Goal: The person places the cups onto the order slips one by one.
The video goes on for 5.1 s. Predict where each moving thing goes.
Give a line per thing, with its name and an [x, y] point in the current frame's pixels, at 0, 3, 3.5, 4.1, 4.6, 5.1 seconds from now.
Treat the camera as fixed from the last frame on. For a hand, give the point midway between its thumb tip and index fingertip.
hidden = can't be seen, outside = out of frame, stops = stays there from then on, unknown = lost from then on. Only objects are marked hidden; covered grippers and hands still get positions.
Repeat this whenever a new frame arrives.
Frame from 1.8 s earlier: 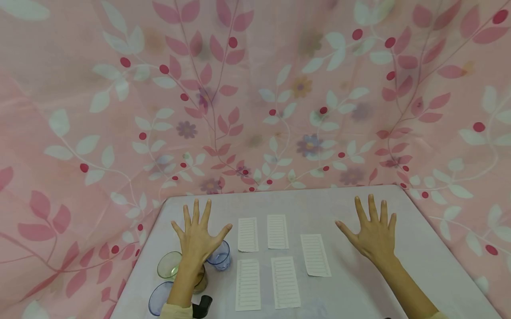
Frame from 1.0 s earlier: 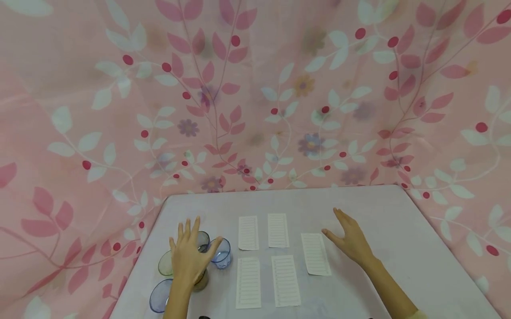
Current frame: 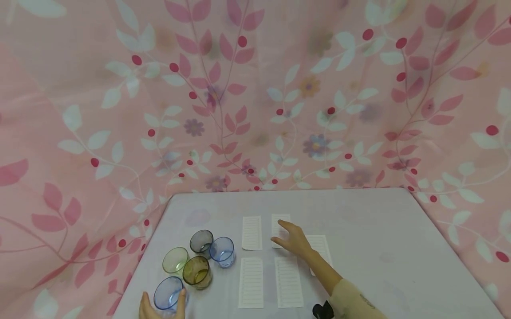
blue glass cup: [170, 295] hidden [170, 295] [158, 283] [179, 246] [203, 220]
right hand: [274, 232] [253, 246] stops

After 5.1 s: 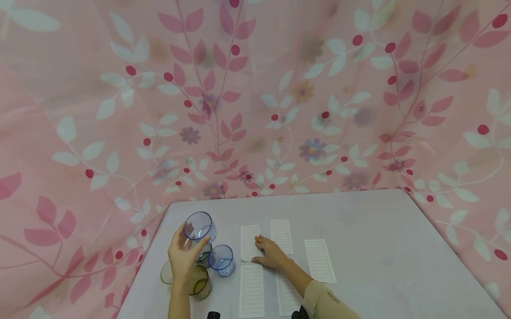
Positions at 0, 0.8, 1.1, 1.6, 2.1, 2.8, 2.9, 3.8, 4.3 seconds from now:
blue glass cup: [200, 229] [233, 221] [240, 227] [246, 234] stops
left hand: [194, 231] [230, 221] [237, 227] [241, 234] stops

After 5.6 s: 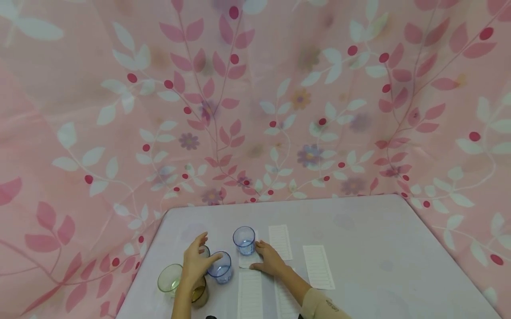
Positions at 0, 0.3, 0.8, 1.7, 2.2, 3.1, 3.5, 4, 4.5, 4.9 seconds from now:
left hand: [212, 244] [185, 259] [158, 282] [165, 296] [168, 297] [176, 298] [178, 299] [180, 298] stops
right hand: [251, 258] [251, 259] [255, 254] [278, 258] [279, 258] [281, 260] [282, 258] [281, 260] [280, 261] [282, 255]

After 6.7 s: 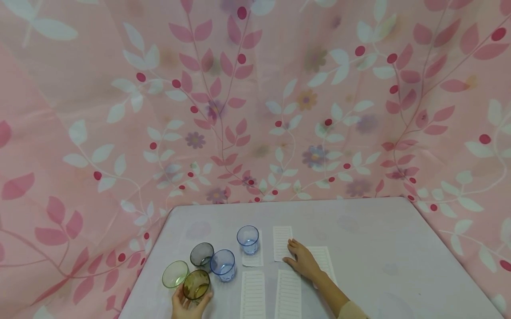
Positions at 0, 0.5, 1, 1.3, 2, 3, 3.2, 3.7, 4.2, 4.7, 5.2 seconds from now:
amber glass cup: [197, 286] [196, 286] [190, 282] [193, 276] [208, 255] [245, 231] [254, 229] [266, 227] [273, 226] [276, 227] [279, 230]
left hand: [192, 291] [191, 290] [185, 285] [188, 280] [203, 258] [241, 233] [249, 230] [263, 227] [270, 226] [274, 227] [277, 229]

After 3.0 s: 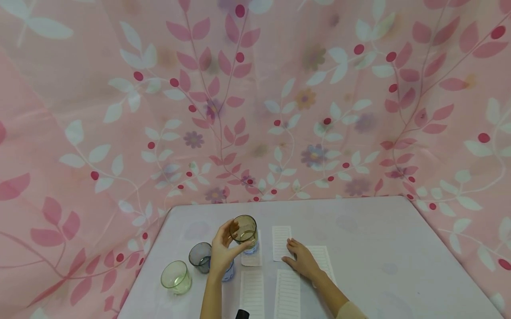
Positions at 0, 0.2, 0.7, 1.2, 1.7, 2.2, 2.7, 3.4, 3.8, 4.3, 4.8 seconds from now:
amber glass cup: [244, 230] [253, 229] [265, 227] [272, 226] [275, 226] [278, 229] stops
left hand: [239, 233] [248, 230] [262, 227] [268, 225] [273, 226] [276, 229] stops

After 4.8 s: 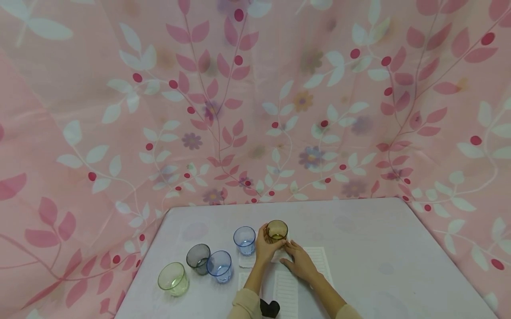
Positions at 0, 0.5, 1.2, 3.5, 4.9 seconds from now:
left hand: [274, 233] [272, 240] [252, 269] [162, 299] [163, 285]
right hand: [282, 255] [281, 255] [290, 253] [319, 285] [309, 283]

